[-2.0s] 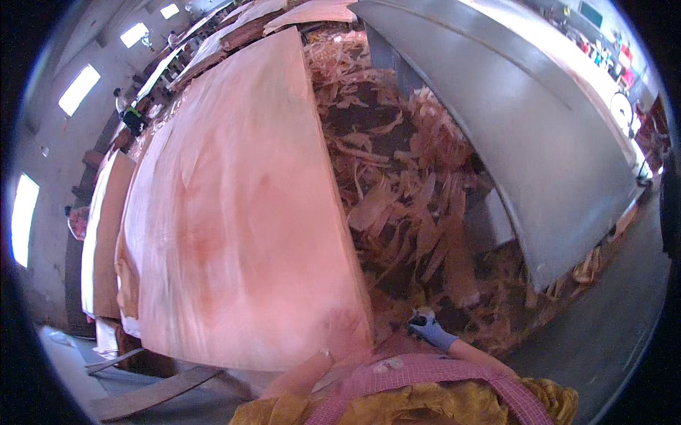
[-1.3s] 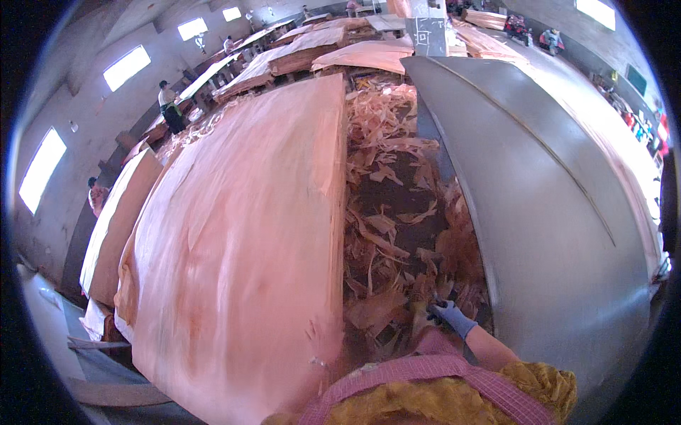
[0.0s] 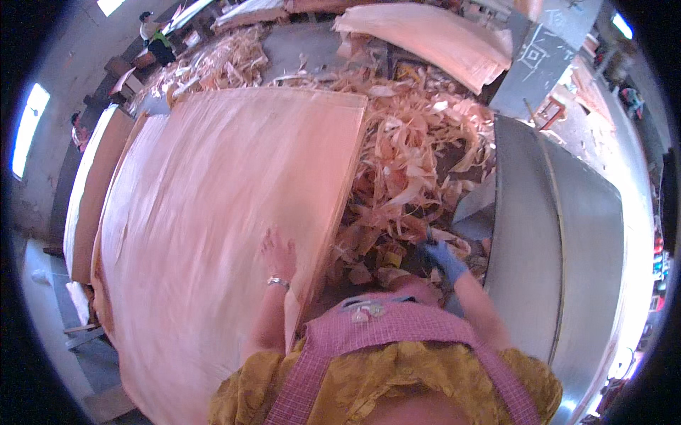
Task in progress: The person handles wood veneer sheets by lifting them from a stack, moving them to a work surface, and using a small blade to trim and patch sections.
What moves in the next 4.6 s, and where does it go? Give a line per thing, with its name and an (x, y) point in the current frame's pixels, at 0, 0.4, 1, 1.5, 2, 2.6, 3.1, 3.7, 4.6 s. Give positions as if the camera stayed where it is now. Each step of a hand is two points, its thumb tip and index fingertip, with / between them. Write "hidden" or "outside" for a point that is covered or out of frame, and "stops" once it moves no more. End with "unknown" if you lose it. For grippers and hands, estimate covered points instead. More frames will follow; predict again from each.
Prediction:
large pink veneer sheet: (218, 212) (240, 163) (241, 178) (260, 208) (214, 185) (206, 182) (202, 187) (203, 186) (223, 193)
small dark utility blade: (430, 238) (370, 111) (356, 115) (333, 92) (251, 98) (207, 107) (186, 116) (186, 114) (201, 130)
left hand: (291, 240)/(277, 226) (354, 173)/(353, 181) (348, 143)/(359, 139) (350, 155)/(354, 163) (308, 128)/(309, 132) (363, 124)/(361, 136) (373, 138)/(367, 139) (354, 139)/(354, 138) (274, 124)/(273, 138)
right hand: (421, 244)/(419, 245) (361, 117)/(365, 117) (355, 119)/(357, 122) (335, 92)/(340, 98) (245, 97)/(253, 111) (207, 110)/(212, 109) (184, 120)/(190, 119) (187, 120)/(190, 119) (211, 128)/(206, 134)

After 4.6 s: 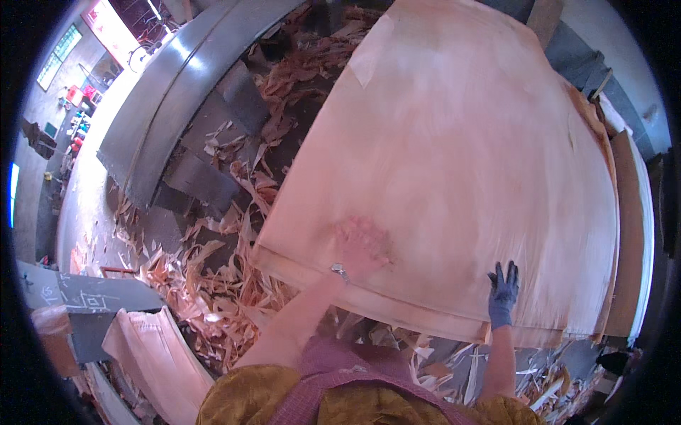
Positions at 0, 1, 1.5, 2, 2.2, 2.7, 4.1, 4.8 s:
long thin bamboo pole: (173, 90) (173, 90) (173, 90) (179, 93) (170, 110) (121, 111) (108, 116) (109, 119)
bundle of pink veneer sheets: hidden hidden hidden (138, 95) (138, 95) (138, 95) (132, 123) (111, 120)
small dark utility blade: (511, 269) (429, 227) (183, 203) (153, 152) (144, 140) (103, 138) (122, 172) (99, 148)
left hand: (385, 258)/(382, 230) (234, 308)/(233, 296) (149, 282)/(149, 279) (117, 264)/(120, 265) (122, 291)/(125, 296) (84, 200)/(88, 200) (98, 153)/(96, 156) (99, 161)/(103, 151)
right hand: (495, 277)/(501, 264) (428, 232)/(434, 224) (182, 209)/(185, 200) (150, 154)/(156, 149) (141, 145)/(145, 146) (101, 139)/(103, 138) (119, 171)/(122, 175) (98, 147)/(100, 149)

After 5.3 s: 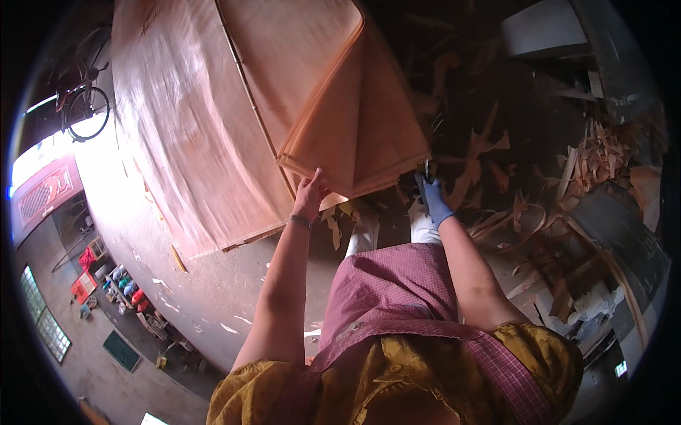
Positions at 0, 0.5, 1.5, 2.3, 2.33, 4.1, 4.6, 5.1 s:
long thin bamboo pole: (245, 83) (245, 83) (215, 70) (110, 196) (107, 199) hidden hidden hidden
bundle of pink veneer sheets: (250, 101) (247, 112) (221, 92) (131, 173) (129, 175) (175, 100) (187, 139) (192, 160)
small dark utility blade: (428, 170) (390, 152) (406, 128) (194, 176) (192, 183) hidden (290, 173) (265, 175)
left hand: (318, 168)/(326, 170) (326, 171)/(335, 174) (289, 179)/(284, 181) (202, 270)/(204, 271) (200, 271)/(201, 273) (294, 219)/(296, 213) (271, 249)/(272, 246) (230, 252)/(241, 254)
right hand: (417, 174)/(417, 177) (379, 156)/(375, 153) (388, 142)/(404, 128) (199, 189)/(200, 177) (196, 195)/(197, 182) unknown

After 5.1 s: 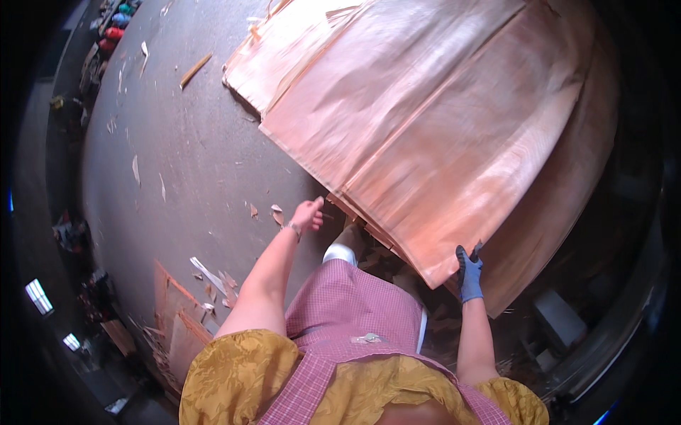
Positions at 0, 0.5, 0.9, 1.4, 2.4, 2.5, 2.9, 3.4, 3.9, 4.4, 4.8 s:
bundle of pink veneer sheets: (436, 117) (431, 112) (471, 103) (512, 115) (493, 128) (497, 130) (511, 143) (500, 155) (578, 182) (602, 302) (612, 305)
small dark utility blade: (477, 249) (543, 283) (474, 254) (542, 194) (484, 227) (480, 225) (481, 228) (483, 231) (559, 251) (578, 359) (584, 356)
left hand: (322, 197)/(319, 207) (264, 119)/(282, 119) (345, 143)/(343, 140) (462, 276)/(468, 269) (445, 117)/(433, 111) (451, 124)/(439, 116) (509, 172)/(507, 170) (461, 178)/(441, 172) (515, 206)/(506, 211) (558, 338)/(551, 336) (580, 333)/(572, 328)
right hand: (462, 247)/(476, 240) (528, 276)/(527, 262) (459, 254)/(461, 256) (530, 194)/(532, 193) (473, 221)/(481, 227) (470, 219)/(476, 225) (464, 214)/(473, 207) (479, 225)/(479, 222) (546, 259)/(550, 260) (569, 367)/(572, 362) (576, 365)/(580, 358)

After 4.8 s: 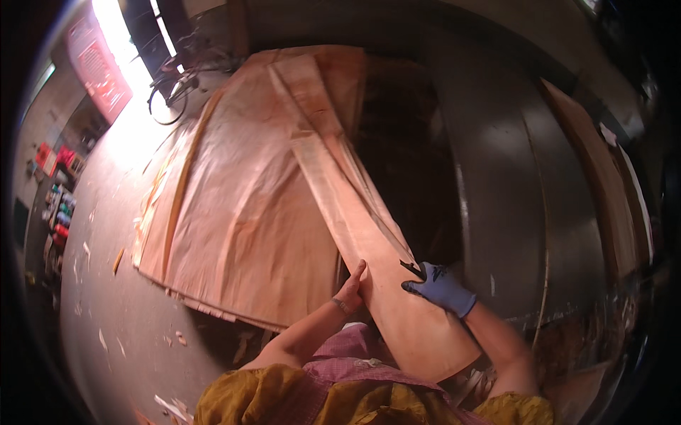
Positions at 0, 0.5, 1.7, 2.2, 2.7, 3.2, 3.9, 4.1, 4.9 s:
bundle of pink veneer sheets: (351, 202) (457, 124) (352, 107) (355, 76) (419, 32) (459, 52) (485, 95) (492, 108) (474, 128)
small dark utility blade: (412, 269) (570, 144) (404, 107) (394, 83) (453, 44) (488, 66) (540, 164) (542, 182) hidden
left hand: (364, 261)/(380, 268) (508, 194)/(513, 198) (318, 104)/(311, 112) (328, 71)/(328, 73) (398, 22)/(397, 24) (444, 43)/(443, 44) (428, 39)/(427, 43) (436, 39)/(434, 43) (443, 54)/(442, 57)
right hand: (406, 286)/(424, 275) (573, 157)/(573, 146) (400, 108)/(402, 110) (390, 82)/(391, 86) (447, 44)/(450, 47) (486, 66)/(493, 65) (539, 157)/(532, 171) (541, 176)/(535, 186) (445, 215)/(439, 222)

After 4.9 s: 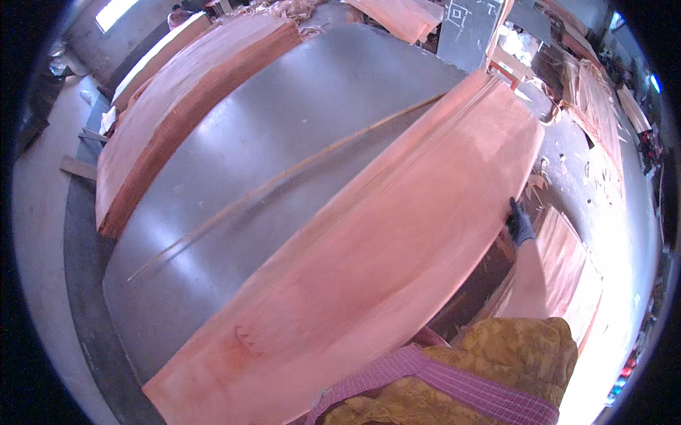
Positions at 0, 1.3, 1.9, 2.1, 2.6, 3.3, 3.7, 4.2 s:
bundle of pink veneer sheets: (367, 266) (305, 344) (321, 337) (325, 331) (328, 334) (323, 356) (335, 379) (334, 337)
small dark utility blade: hidden hidden (426, 230) (362, 212) (369, 220) (432, 267) (485, 318) (458, 306)
left hand: (228, 397)/(237, 395) outside (267, 322)/(244, 311) (264, 322)/(246, 314) (263, 353)/(248, 335) (255, 391)/(250, 387) outside (353, 405)/(351, 402)
right hand: (509, 201)/(507, 204) (483, 242)/(470, 249) (425, 235)/(421, 225) (363, 229)/(355, 215) (377, 235)/(365, 217) (434, 274)/(433, 262) (492, 330)/(486, 315) (460, 313)/(453, 308)

